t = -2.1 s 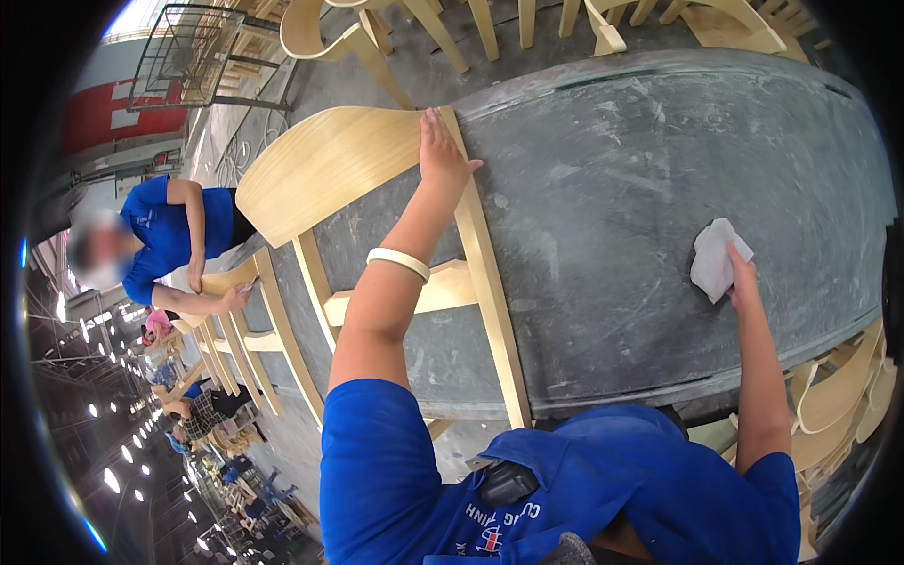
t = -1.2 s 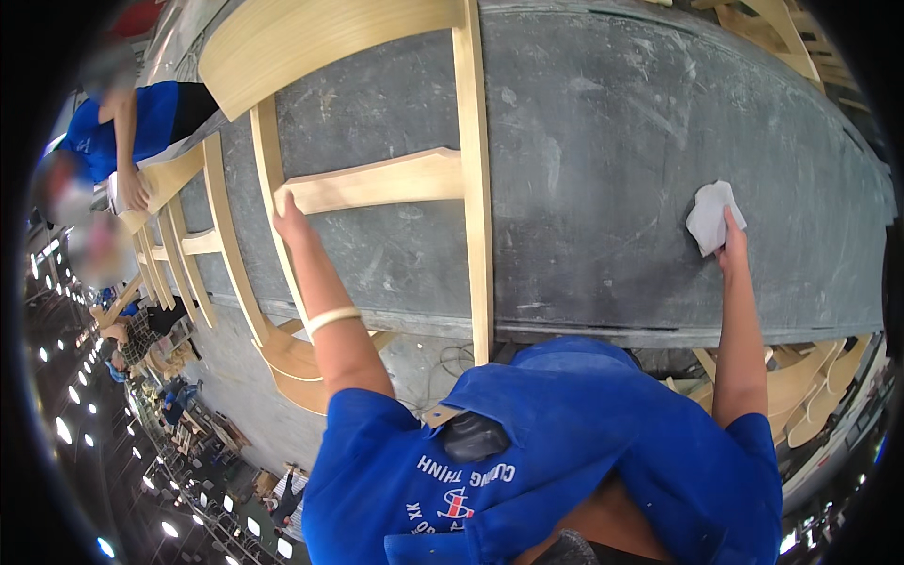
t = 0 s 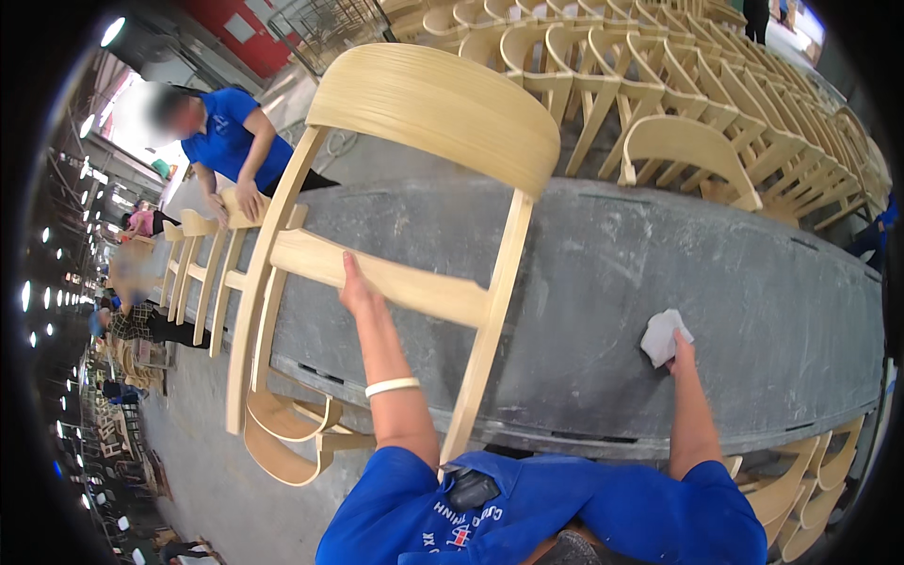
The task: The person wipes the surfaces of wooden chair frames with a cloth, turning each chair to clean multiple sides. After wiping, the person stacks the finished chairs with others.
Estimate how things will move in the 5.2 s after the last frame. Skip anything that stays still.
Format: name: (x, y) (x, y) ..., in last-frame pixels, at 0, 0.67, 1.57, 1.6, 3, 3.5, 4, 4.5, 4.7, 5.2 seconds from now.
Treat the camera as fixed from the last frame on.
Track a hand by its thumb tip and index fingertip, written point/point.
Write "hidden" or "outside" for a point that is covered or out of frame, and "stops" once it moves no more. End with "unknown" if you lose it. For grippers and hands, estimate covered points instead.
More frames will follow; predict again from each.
light wooden chair frame with curved backrest: (384, 278) (388, 175) (494, 289) (494, 288) (499, 284) (575, 285) (574, 284) (559, 312) (541, 285) (542, 260)
grey wiping cloth: (662, 336) (675, 333) (657, 352) (658, 352) (646, 356) (643, 367) (637, 375) (637, 424) (658, 422) (646, 397)
left hand: (344, 253)/(349, 258) (406, 266)/(365, 231) (582, 327)/(570, 295) (583, 328)/(570, 295) (588, 324)/(567, 292) (584, 324)/(567, 291) (586, 328)/(564, 296) (363, 219)/(280, 206) (201, 203)/(161, 220) (341, 285)/(337, 284)
right hand: (676, 327)/(671, 329) (684, 329)/(670, 318) (655, 351)/(650, 342) (656, 351)/(651, 341) (648, 347)/(643, 340) (647, 352)/(635, 348) (639, 357)/(635, 347) (640, 416)/(632, 410) (667, 412)/(658, 408) (635, 414)/(625, 387)

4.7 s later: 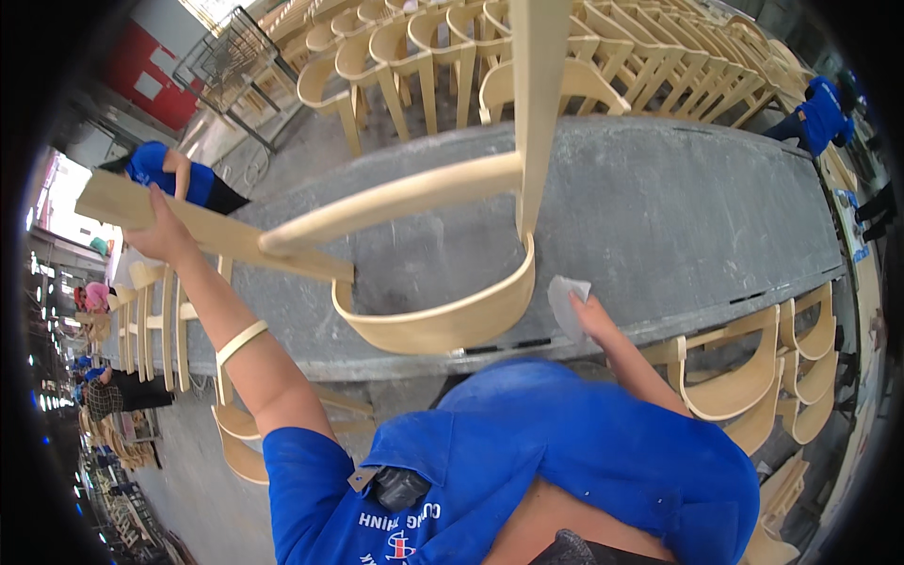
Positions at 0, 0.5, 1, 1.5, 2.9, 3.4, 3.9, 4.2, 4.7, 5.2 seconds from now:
light wooden chair frame with curved backrest: (395, 198) (402, 193) (435, 189) (449, 201) (289, 194) (241, 171) (328, 185) (240, 348) (261, 526) (282, 552)
grey wiping cloth: (568, 305) (536, 278) (414, 306) (371, 302) (381, 16) (391, 108) (396, 219) (593, 209) hidden hidden
left hand: (151, 183)/(124, 206) (250, 242)/(249, 247) (372, 337)/(361, 323) (376, 341)/(379, 337) (110, 376)/(119, 366) unknown
right hand: (569, 290)/(565, 294) (533, 298)/(511, 273) (405, 335)/(387, 315) (354, 323)/(351, 315) outside (399, 72)/(382, 74) (388, 195)/(380, 188) (627, 182)/(613, 169) unknown

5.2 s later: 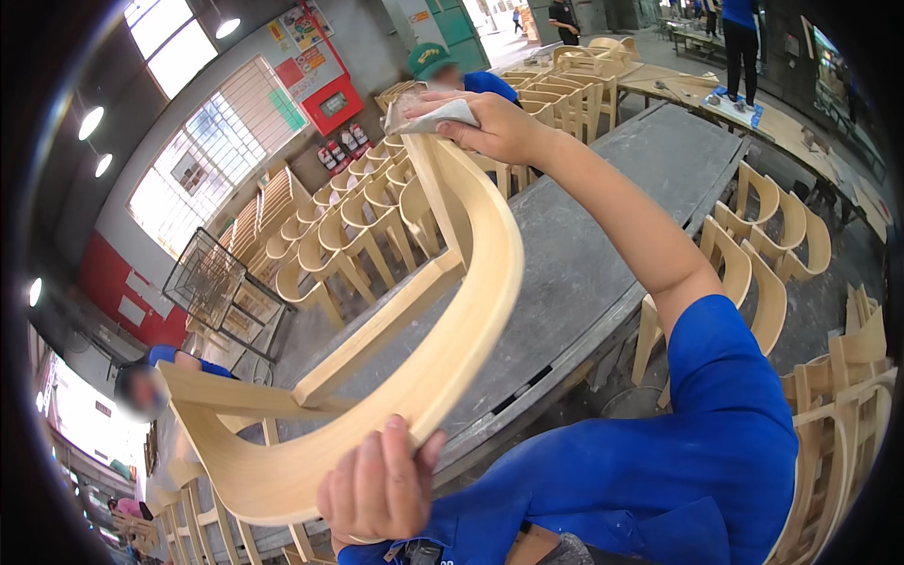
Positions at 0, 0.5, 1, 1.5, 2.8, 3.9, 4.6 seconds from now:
light wooden chair frame with curved backrest: (379, 328) (408, 288) (403, 298) (367, 334) (369, 306) (409, 281) (425, 259)
grey wiping cloth: (428, 113) (444, 154) (502, 201) (467, 258) (203, 357) (340, 223) (468, 120)
left hand: (435, 428)/(381, 417) (438, 435)/(361, 459) (461, 437)/(374, 465) (417, 361)/(353, 392) (214, 370)/(194, 367) (192, 275)/(181, 250) (223, 271)/(176, 235)
right hand: (442, 144)/(413, 124) (468, 182)/(435, 170) (547, 259)/(496, 243) (507, 305)/(463, 287) (210, 426)/(189, 385) (325, 215)/(361, 191) (464, 89)/(449, 82)

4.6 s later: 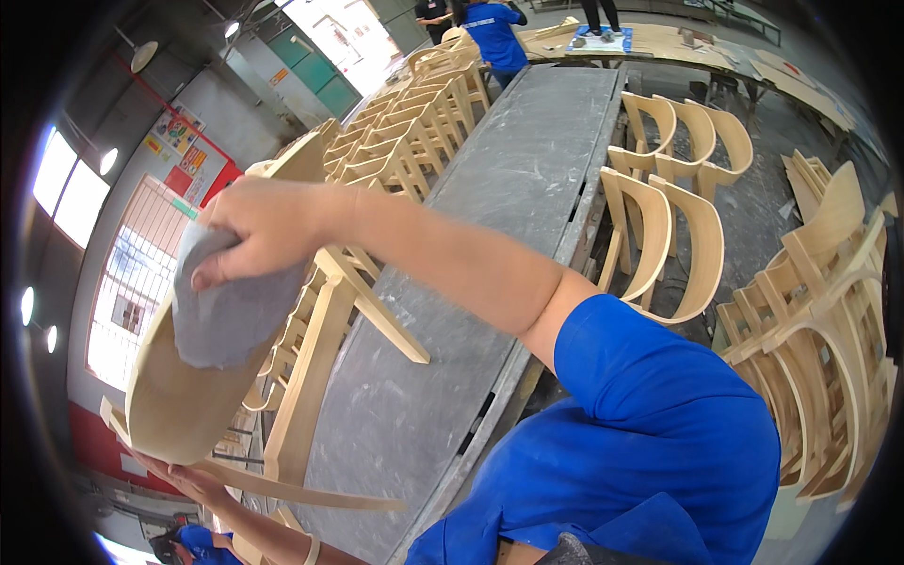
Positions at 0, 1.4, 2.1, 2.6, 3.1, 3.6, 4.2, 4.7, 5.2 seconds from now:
light wooden chair frame with curved backrest: (311, 374) (313, 397) (310, 386) (309, 381) (301, 382) (294, 365) (308, 347) stops
grey wiping cloth: (233, 304) (181, 266) (173, 279) (179, 262) (194, 223) (197, 239) (253, 207) (250, 218) (263, 210)
left hand: (170, 466)/(129, 444) (205, 394)/(163, 410) (196, 388)/(162, 397) (203, 389)/(163, 401) (214, 368)/(161, 380) (226, 338)/(161, 347) (218, 321)/(160, 328) (210, 344)/(160, 351) (197, 381)/(157, 385)
right hand: (204, 295)/(209, 266) (181, 324)/(145, 296) (172, 344)/(136, 325) (175, 329)/(140, 308) (194, 295)/(154, 277) (208, 292)/(166, 279) (251, 259)/(213, 247) (240, 268)/(208, 246) (249, 255)/(226, 230)

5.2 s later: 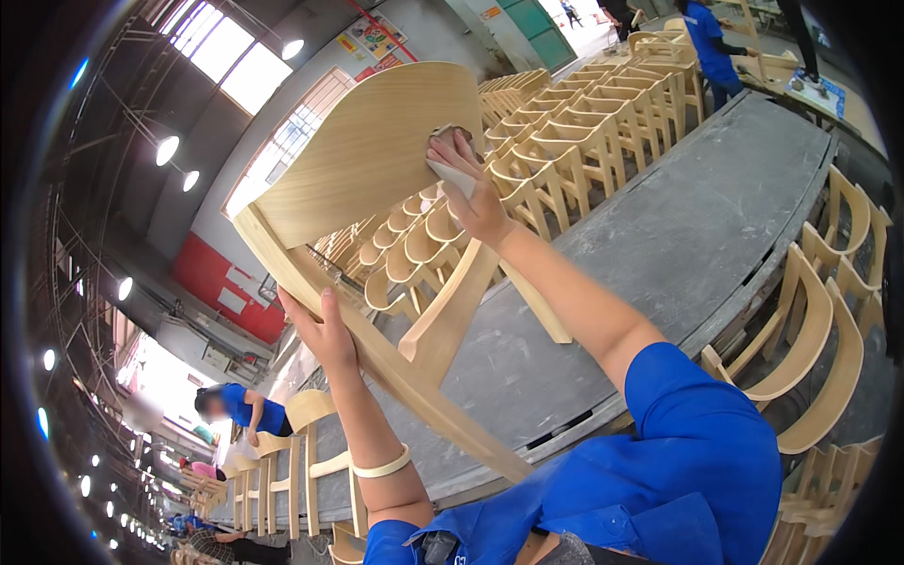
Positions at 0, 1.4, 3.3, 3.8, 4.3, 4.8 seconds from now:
light wooden chair frame with curved backrest: (452, 308) (435, 320) (498, 237) (516, 261) (504, 308) (477, 344)
grey wiping cloth: (452, 158) (370, 132) (535, 181) (606, 200) (676, 207) (678, 253)
left hand: (326, 291)/(284, 277) (297, 307)/(269, 297) (425, 125)/(381, 127) (388, 220)/(355, 220) (374, 346)/(368, 336) (379, 384)/(370, 366)
right hand: (424, 197)/(405, 166) (360, 143)/(373, 97) (524, 151)/(516, 158) (605, 185)/(603, 145) (689, 205)/(682, 187) (687, 232)/(700, 203)

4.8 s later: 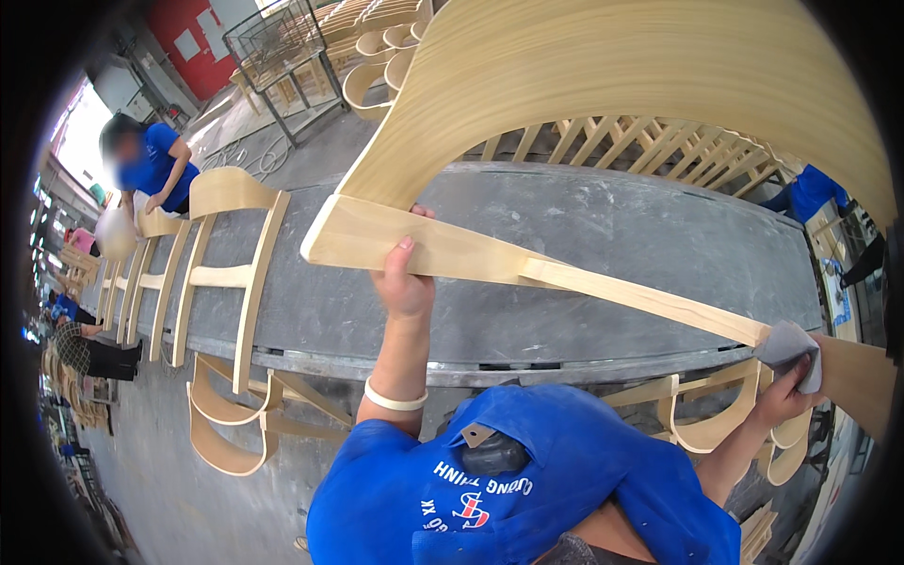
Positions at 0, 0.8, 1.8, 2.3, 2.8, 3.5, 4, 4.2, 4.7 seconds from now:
light wooden chair frame with curved backrest: (643, 299) (625, 294) (633, 307) (629, 304) (639, 310) (646, 309) (653, 319) (649, 317) (647, 324)
grey wiping cloth: (788, 353) (707, 289) (702, 300) (705, 306) (706, 315) (720, 347) (800, 136) (630, 6) (697, 11)
left hand: (407, 242)/(393, 197) (330, 247)/(320, 205) (308, 300)/(276, 251) (365, 350)/(324, 245) (343, 363)/(306, 294) (351, 350)/(329, 263) (404, 341)/(369, 257) (409, 324)/(366, 243) (440, 309)/(369, 218)
right hand: (808, 355)/(825, 351) (725, 291)/(735, 283) (718, 301)/(723, 292) (723, 304)/(725, 296) (721, 313)/(721, 302) (726, 341)/(724, 333) (769, 127)/(797, 100) (594, 22)/outside (638, 6)/outside

